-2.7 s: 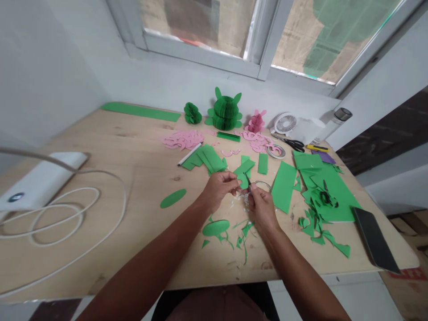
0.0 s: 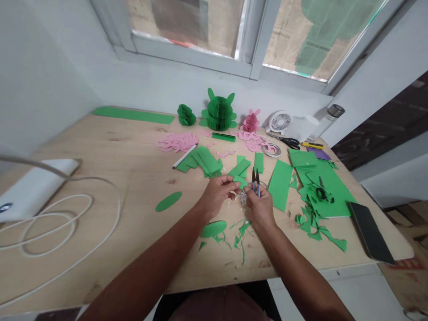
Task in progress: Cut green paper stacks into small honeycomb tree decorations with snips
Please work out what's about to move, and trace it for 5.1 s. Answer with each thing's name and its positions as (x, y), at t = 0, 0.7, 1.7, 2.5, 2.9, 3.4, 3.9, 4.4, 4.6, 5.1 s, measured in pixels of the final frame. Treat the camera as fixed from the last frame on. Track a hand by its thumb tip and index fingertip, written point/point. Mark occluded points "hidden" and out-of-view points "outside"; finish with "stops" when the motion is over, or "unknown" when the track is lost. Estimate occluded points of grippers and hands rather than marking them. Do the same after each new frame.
small thread snips: (257, 183) (244, 185) hidden (245, 185) (249, 183) stops
right hand: (244, 187)/(249, 191) (246, 184)/(239, 194) unknown

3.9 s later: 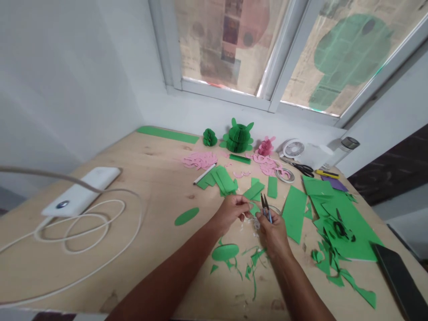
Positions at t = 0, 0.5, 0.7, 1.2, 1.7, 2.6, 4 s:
left hand: (256, 206)/(252, 209) (256, 208)/(251, 209) (255, 208)/(251, 209) (257, 210)/(253, 212) (256, 210)/(252, 213) (257, 210)/(252, 213) (186, 218)/(187, 218)

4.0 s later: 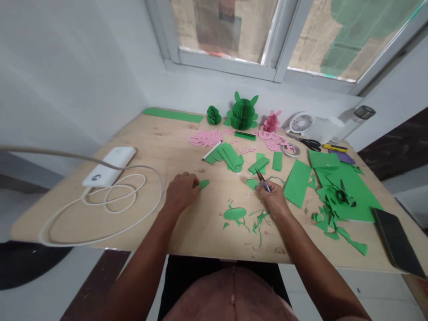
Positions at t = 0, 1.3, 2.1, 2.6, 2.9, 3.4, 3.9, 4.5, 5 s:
small thread snips: (263, 181) (253, 171) stops
small green paper honeycomb piece: (253, 184) (240, 174) stops
left hand: (197, 187)/(198, 187) (234, 175)/(232, 177) (236, 177)/(232, 180) (235, 177)/(233, 181) (235, 177)/(234, 181) (235, 177)/(234, 181) (232, 177)/(232, 180) (235, 177)/(235, 179) (240, 180)/(238, 182)
right hand: (255, 187)/(259, 190) (246, 175)/(251, 182) (243, 178)/(250, 186) (244, 178)/(250, 186) (244, 178)/(251, 186) (244, 179)/(251, 186) (244, 179)/(252, 186) (244, 178)/(249, 184) (244, 179)/(246, 183)

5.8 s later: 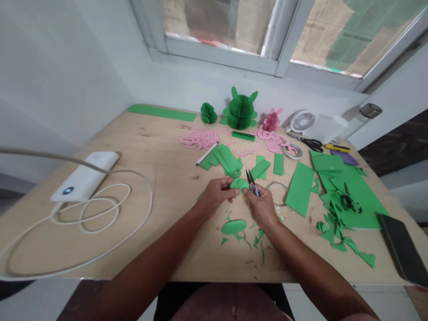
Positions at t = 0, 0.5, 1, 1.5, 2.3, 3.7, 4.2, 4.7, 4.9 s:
small thread snips: (252, 184) (250, 183) (249, 183) (246, 180) (243, 185) (245, 182) (253, 184) (262, 179) (263, 179)
small green paper honeycomb piece: (239, 185) (238, 190) (238, 188) (235, 188) (229, 185) (230, 185) (237, 190) (238, 184) (238, 184)
left hand: (241, 192)/(238, 193) (239, 195)/(235, 198) (240, 191)/(237, 194) (237, 189)/(233, 192) (231, 187)/(229, 188) (232, 188)/(230, 189) (239, 194)/(237, 194) (233, 186)/(230, 188) (235, 186)/(230, 188)
right hand: (243, 190)/(245, 194) (242, 190)/(244, 193) (241, 192)/(245, 197) (248, 184)/(243, 194) (246, 187)/(243, 199) (249, 184)/(244, 196) (245, 189)/(246, 195) (252, 183)/(255, 186) (253, 182)/(255, 186)

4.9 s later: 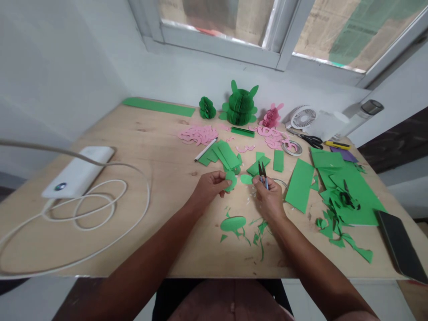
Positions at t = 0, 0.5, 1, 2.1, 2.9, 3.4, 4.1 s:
small thread snips: (263, 176) (258, 178) (258, 177) (252, 181) (248, 181) (242, 179) (241, 181)
small green paper honeycomb piece: (238, 180) (239, 183) (239, 183) (237, 183) (235, 182) (229, 180) (229, 180)
left hand: (235, 183)/(230, 185) (241, 186)/(236, 186) (245, 191)/(240, 187) (242, 186)/(237, 186) (239, 183)/(231, 183) (234, 181)/(227, 183) (233, 181)/(228, 183)
right hand: (254, 179)/(255, 183) (249, 181)/(251, 185) (249, 182)/(251, 187) (243, 185)/(245, 191) (241, 186)/(243, 192) (246, 183)/(239, 191) (245, 183)/(238, 194)

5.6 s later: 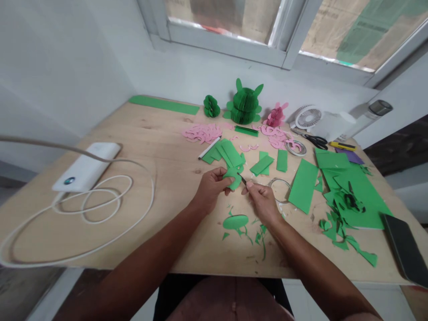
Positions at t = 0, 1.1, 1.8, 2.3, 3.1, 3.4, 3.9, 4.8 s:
small thread snips: (243, 181) (258, 178) (263, 177) (265, 176) (261, 178) stops
small green paper honeycomb piece: (233, 178) (243, 185) (245, 182) (244, 180) (243, 182) (245, 183) (246, 187) (246, 187)
left hand: (237, 180)/(230, 183) (243, 186)/(241, 190) (240, 183)/(239, 187) (238, 180)/(233, 181) (243, 184)/(237, 185) (244, 187)/(239, 189) (245, 188)/(242, 191) (245, 189)/(242, 194)
right hand: (247, 182)/(242, 195) (249, 183)/(252, 190) (254, 180)/(256, 186) (256, 179)/(257, 184) (252, 181)/(253, 188) (253, 180)/(255, 187) stops

